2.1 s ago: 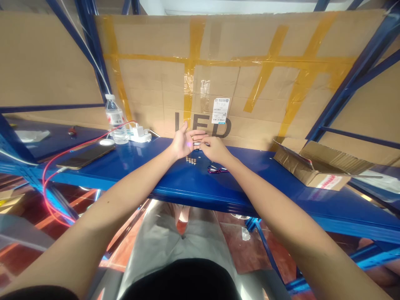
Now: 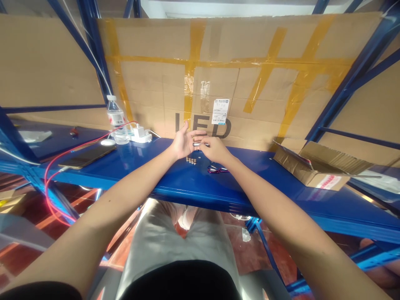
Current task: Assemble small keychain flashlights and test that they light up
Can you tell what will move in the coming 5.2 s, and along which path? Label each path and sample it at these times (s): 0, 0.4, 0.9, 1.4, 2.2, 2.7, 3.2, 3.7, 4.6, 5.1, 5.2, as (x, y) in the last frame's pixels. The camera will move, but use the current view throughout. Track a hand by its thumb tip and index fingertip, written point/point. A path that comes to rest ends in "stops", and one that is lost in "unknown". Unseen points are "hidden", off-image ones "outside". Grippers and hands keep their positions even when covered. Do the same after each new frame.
silver keychain flashlight: (200, 143) (200, 143) (201, 144) (201, 144) (203, 143) (203, 147) (200, 152) (199, 151) stops
left hand: (186, 120)/(207, 131) (186, 121)/(207, 131) (186, 121)/(207, 131) (186, 121)/(207, 131) (207, 141)/(206, 141) (199, 147)/(199, 146) (193, 151)/(193, 152) (193, 152)/(193, 152) (179, 152)/(173, 149) (176, 157)/(177, 154) (177, 157)/(180, 155)
right hand: (201, 146)/(191, 145) (201, 145)/(193, 142) (202, 145)/(193, 142) (203, 144)/(194, 142) (203, 141)/(204, 145) (210, 150)/(206, 148) (210, 153)/(208, 154) (209, 151)/(211, 157) (209, 147)/(217, 152) stops

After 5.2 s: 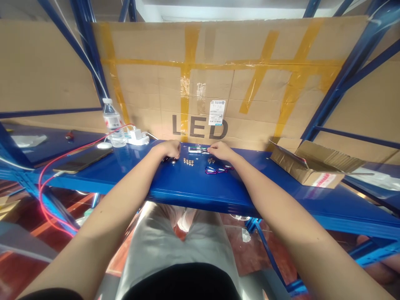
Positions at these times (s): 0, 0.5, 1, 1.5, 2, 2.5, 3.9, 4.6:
purple flashlight body: (172, 156) (181, 152) (198, 146) (200, 148) (200, 149) (200, 149) (200, 147) (204, 147)
left hand: (175, 159)/(177, 157) (184, 152)/(187, 144) (198, 144)/(196, 145) (183, 158)/(184, 157) (178, 158)/(181, 158) (179, 159)/(181, 157) (192, 145)/(197, 143) (201, 148)/(206, 148)
right hand: (207, 149)/(213, 154) (206, 148)/(210, 153) (196, 150)/(202, 153) (198, 154)/(202, 154) (198, 155)/(201, 156) (197, 156)/(201, 157) (201, 151)/(200, 151) (202, 151)/(200, 149)

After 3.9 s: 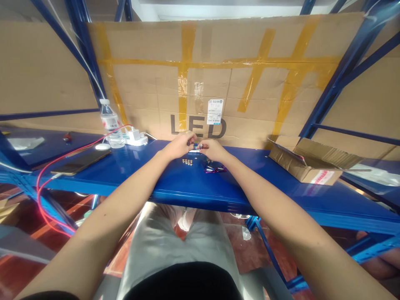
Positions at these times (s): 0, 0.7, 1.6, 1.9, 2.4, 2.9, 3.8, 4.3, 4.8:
left hand: (190, 145)/(196, 142) (200, 147)/(204, 147) (199, 148)/(201, 148) (198, 147)/(202, 148) (197, 147)/(201, 147) (186, 145)/(189, 144) (179, 160)/(182, 159) (176, 160)/(180, 160) (175, 160)/(178, 159)

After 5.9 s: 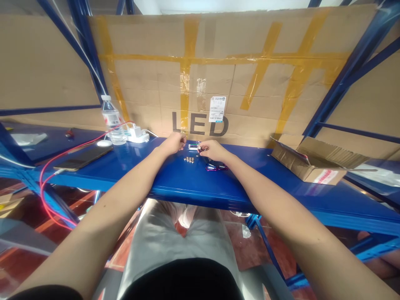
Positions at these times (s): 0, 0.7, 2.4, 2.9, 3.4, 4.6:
left hand: (181, 145)/(185, 146) (183, 153)/(184, 154) (197, 152)/(198, 150) (200, 148)/(202, 147) stops

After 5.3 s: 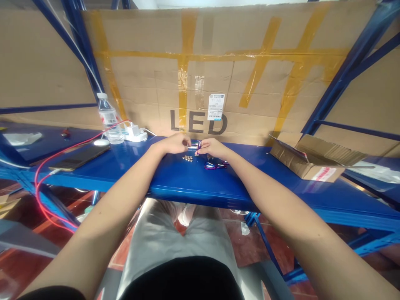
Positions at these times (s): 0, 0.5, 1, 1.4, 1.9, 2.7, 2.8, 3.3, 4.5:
left hand: (185, 151)/(190, 150) (181, 159)/(181, 158) (178, 157)/(182, 158) (183, 155)/(188, 153) (185, 153)/(187, 154) (198, 147)/(200, 146) (198, 147)/(200, 145) (199, 136)/(196, 137) (201, 142)/(203, 143)
right hand: (196, 154)/(197, 150) (197, 157)/(195, 152) (196, 157)/(194, 151) (197, 157)/(195, 152) (199, 156)/(197, 153) (199, 153)/(198, 150) (198, 153)/(199, 150) (202, 149)/(202, 149) (203, 139)/(205, 138)

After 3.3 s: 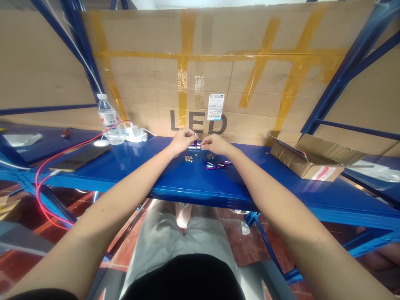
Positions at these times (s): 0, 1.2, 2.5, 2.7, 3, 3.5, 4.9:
small flashlight end cap with keychain: hidden (207, 140) (208, 148) (208, 148) (208, 146) (207, 146) (223, 148)
left hand: (198, 136)/(196, 137) (201, 142)/(202, 143) (201, 143)/(204, 145) (200, 143)/(204, 144) (202, 140)/(203, 146) (201, 142)/(204, 144) (199, 143)/(198, 146)
right hand: (202, 149)/(202, 149) (203, 139)/(205, 138) (204, 145)/(208, 146) (204, 145)/(208, 145) (205, 141)/(207, 144) (202, 142)/(208, 142) (215, 154)/(220, 152)

